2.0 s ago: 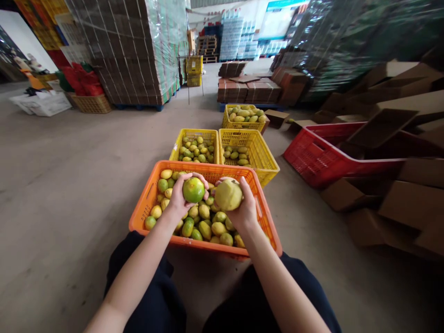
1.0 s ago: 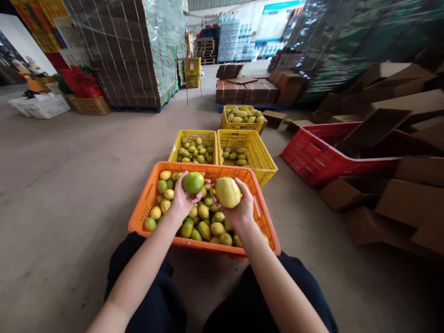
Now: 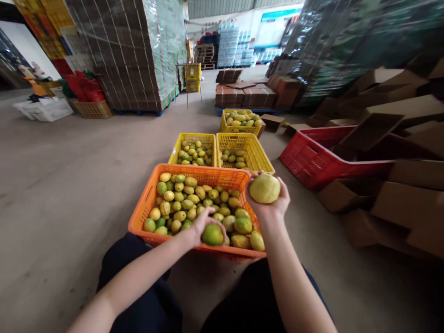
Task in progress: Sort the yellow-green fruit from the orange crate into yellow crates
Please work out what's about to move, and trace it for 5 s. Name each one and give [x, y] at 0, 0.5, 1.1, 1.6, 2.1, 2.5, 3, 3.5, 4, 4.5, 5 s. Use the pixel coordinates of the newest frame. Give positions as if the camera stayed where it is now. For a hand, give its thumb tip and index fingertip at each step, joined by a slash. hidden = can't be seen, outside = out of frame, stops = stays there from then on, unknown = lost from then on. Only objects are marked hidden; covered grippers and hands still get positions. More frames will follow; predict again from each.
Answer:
large pale yellow fruit: [264, 189] [274, 196] [229, 211] [234, 176] [234, 151] hidden hidden hidden hidden hidden hidden
large bumpy green fruit: hidden hidden hidden hidden hidden hidden hidden hidden [208, 185] [246, 200] [248, 194]
right hand: [271, 178]/[267, 174] [277, 186]/[271, 178] [233, 204]/[228, 200] [241, 167]/[240, 166] [241, 190]/[237, 183] [248, 195]/[248, 190] [244, 189]/[244, 187] [250, 189]/[250, 187] [224, 182]/[226, 178] [247, 186]/[247, 188] [249, 180]/[248, 183]

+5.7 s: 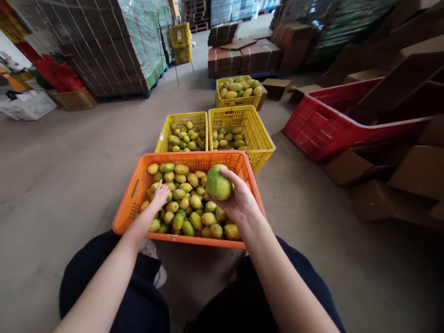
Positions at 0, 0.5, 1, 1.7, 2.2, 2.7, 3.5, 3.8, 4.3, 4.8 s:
large bumpy green fruit: [219, 183] [204, 191] [200, 206] [188, 207] [187, 207] [191, 201] [196, 193] [200, 194] [206, 189] [199, 191]
smooth light green fruit: hidden [164, 174] [160, 193] [168, 201] [168, 202] [169, 196] [170, 187] stops
left hand: [169, 201]/[172, 194] [164, 174]/[164, 171] [153, 175]/[164, 184] [165, 189]/[172, 195] [167, 194]/[173, 197] [164, 178]/[173, 184] [162, 174]/[168, 176] [165, 177]/[173, 177] [162, 173]/[171, 175] [163, 174]/[173, 173]
right hand: [218, 169]/[218, 170] [203, 174]/[200, 176] [204, 184]/[200, 187] [190, 190]/[186, 193] [189, 196]/[184, 192] unknown

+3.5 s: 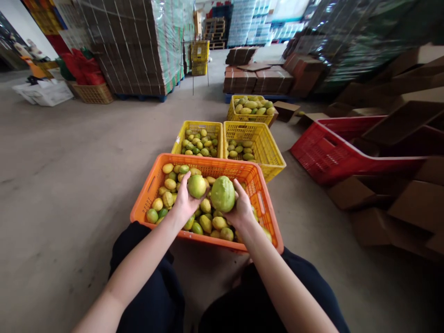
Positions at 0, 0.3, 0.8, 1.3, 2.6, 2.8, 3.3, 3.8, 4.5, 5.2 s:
large bumpy green fruit: [223, 194] [227, 195] [230, 192] [226, 192] [206, 184] [202, 180] [201, 190] [201, 204] [200, 205] [197, 185]
smooth light green fruit: [196, 186] [197, 189] [195, 183] [197, 186] [201, 206] [211, 207] [233, 198] [234, 208] [232, 208] [230, 191]
left hand: [190, 172]/[196, 176] [194, 176]/[202, 176] [191, 172]/[199, 174] [192, 173]/[201, 173] [200, 180]/[205, 187] [194, 171]/[206, 175] [194, 169]/[207, 172] [200, 183]/[205, 190] [199, 187]/[210, 198] [187, 175]/[201, 172]
right hand: [230, 178]/[223, 181] [232, 179]/[223, 182] [233, 182]/[228, 181] [231, 178]/[225, 178] [190, 219]/[192, 196] [200, 217]/[206, 191] [235, 178]/[229, 185] [233, 194]/[224, 201] [229, 190]/[222, 203] [231, 177]/[223, 176]

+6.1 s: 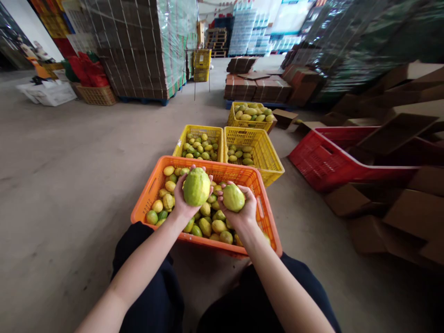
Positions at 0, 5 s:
left hand: [188, 173]/[194, 162] [189, 222]/[188, 219]
right hand: [236, 187]/[232, 182] [237, 227]/[239, 218]

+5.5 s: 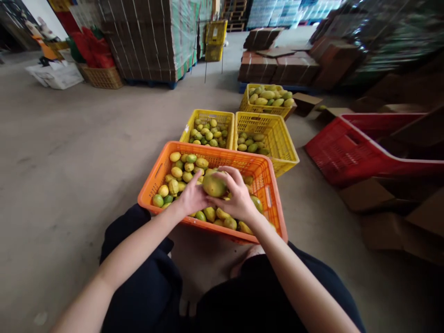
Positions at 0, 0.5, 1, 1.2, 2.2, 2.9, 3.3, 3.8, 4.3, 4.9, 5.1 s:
large yellow-green fruit: [214, 185] [192, 176] [174, 164] [169, 162] [184, 165] [210, 175] [206, 181] [207, 179] [201, 171] stops
round dull green fruit: hidden hidden hidden hidden [211, 178] [227, 182] [225, 189] [227, 190] [228, 172] stops
left hand: [203, 173]/[217, 183] [189, 160]/[197, 163] [171, 150]/[176, 148] [165, 149]/[168, 148] [177, 153]/[182, 153] [207, 160]/[212, 166] [204, 166]/[207, 172] [204, 162]/[208, 168] [194, 161]/[200, 162] [192, 160]/[202, 159] [190, 158]/[204, 159]
right hand: [209, 193]/[210, 175] [235, 177]/[232, 176] unknown

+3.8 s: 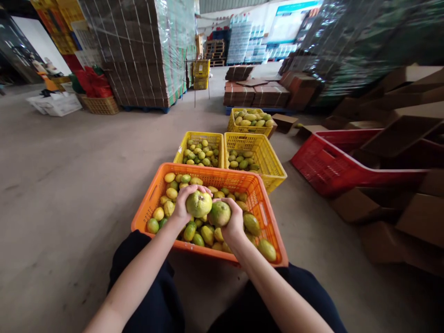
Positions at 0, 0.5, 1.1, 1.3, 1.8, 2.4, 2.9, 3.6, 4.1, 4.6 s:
large yellow-green fruit: [199, 203] [194, 194] [195, 191] [194, 190] [194, 180] [201, 188] [200, 188] [200, 187] [199, 184] [196, 181]
round dull green fruit: [220, 213] [219, 194] [219, 195] [219, 194] [226, 188] [225, 191] [224, 192] [224, 192] [224, 190] [219, 189]
left hand: [196, 187]/[200, 192] [187, 184]/[192, 185] [186, 183]/[195, 182] [183, 181]/[197, 182] [207, 190]/[192, 169] [209, 197]/[205, 182] [209, 199]/[205, 182] [208, 199]/[208, 184] [210, 197]/[194, 174] [188, 171]/[194, 171]
right hand: [223, 197]/[219, 202] [225, 187]/[218, 187] [223, 187]/[211, 192] [223, 187]/[212, 191] [214, 196]/[231, 182] [217, 196]/[231, 183] [216, 197]/[231, 183] [215, 197]/[230, 183] [214, 198]/[229, 183] [222, 193]/[226, 183]

